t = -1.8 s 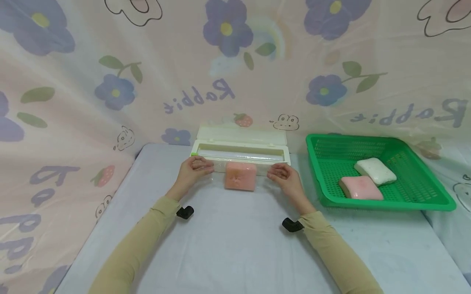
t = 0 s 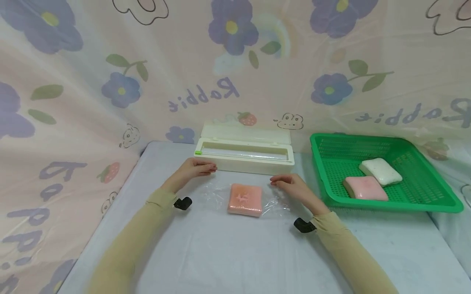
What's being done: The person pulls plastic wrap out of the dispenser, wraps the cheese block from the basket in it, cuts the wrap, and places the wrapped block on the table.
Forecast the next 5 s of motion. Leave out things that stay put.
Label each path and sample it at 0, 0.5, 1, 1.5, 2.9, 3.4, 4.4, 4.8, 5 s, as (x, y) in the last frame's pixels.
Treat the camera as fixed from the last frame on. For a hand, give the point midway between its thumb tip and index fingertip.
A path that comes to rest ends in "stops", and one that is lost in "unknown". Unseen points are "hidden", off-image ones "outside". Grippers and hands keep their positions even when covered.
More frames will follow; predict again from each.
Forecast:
left hand: (215, 168) (237, 183) (235, 172) (222, 183) (241, 195) stops
right hand: (276, 183) (256, 187) (261, 193) (265, 198) (264, 228) (248, 234) (246, 236) (247, 211) (248, 203)

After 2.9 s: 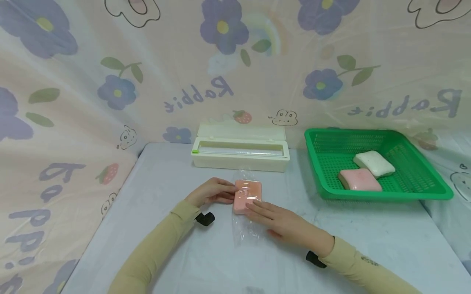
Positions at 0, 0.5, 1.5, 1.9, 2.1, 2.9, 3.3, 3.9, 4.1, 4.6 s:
left hand: (238, 191) (238, 191) (237, 192) (237, 191) (237, 191) (237, 191) (237, 191) (238, 191) (238, 191) (234, 176)
right hand: (261, 222) (245, 229) (243, 230) (243, 206) (245, 198) (249, 195) (248, 218) (248, 216) (249, 213) (270, 213)

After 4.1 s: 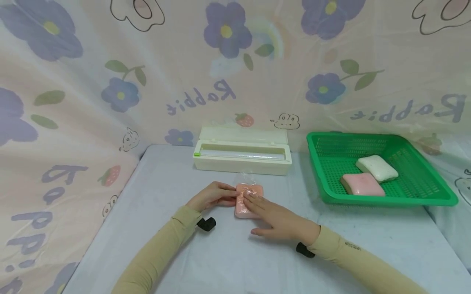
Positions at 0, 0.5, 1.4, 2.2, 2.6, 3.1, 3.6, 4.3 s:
left hand: (240, 195) (236, 180) (235, 198) (238, 176) (241, 179) (236, 192) (241, 191) (243, 191)
right hand: (251, 217) (272, 217) (274, 202) (278, 210) (273, 201) (269, 191) (272, 207) (259, 223)

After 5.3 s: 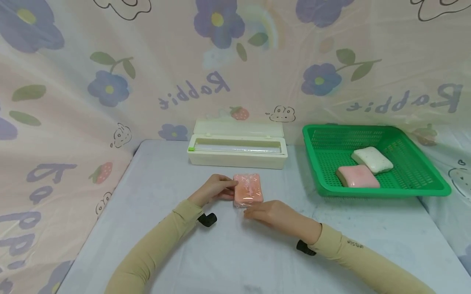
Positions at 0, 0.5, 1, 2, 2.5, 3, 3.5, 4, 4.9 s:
pink cheese block: (248, 189) (247, 191) (247, 191) (248, 191) (247, 190) (248, 190) (245, 188) (238, 181) (186, 179)
clear plastic wrap sheet: (248, 193) (247, 193) (247, 191) (248, 191) (247, 190) (248, 190) (245, 188) (238, 181) (186, 179)
left hand: (239, 186) (238, 185) (239, 185) (240, 185) (239, 185) (239, 183) (240, 183) (225, 178) (174, 176)
right hand: (252, 220) (250, 200) (250, 188) (257, 193) (250, 212) (248, 207) (247, 196) (245, 183) (208, 179)

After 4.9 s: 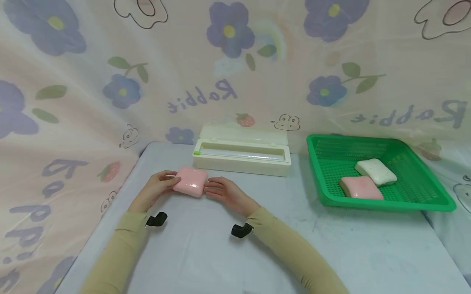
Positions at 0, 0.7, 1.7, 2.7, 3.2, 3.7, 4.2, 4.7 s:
pink cheese block: (191, 181) (178, 174) (175, 173) (184, 172) stops
clear plastic wrap sheet: (191, 181) (178, 174) (175, 173) (184, 172) stops
left hand: (179, 177) (165, 173) (160, 170) (201, 147) (210, 145) (217, 150) stops
right hand: (212, 182) (198, 173) (193, 179) (257, 152) (281, 145) (276, 155) stops

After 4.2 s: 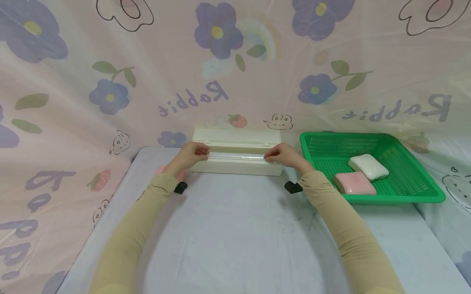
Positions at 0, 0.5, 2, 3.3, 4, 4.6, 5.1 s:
clear plastic wrap from the roll: (237, 156) (237, 156) (237, 154) (236, 150) (236, 147) (236, 143) (234, 140)
left hand: (210, 153) (209, 153) (208, 151) (203, 144) (199, 141) (195, 137) (190, 135)
right hand: (268, 159) (268, 158) (270, 152) (275, 146) (279, 141) (282, 139) (285, 138)

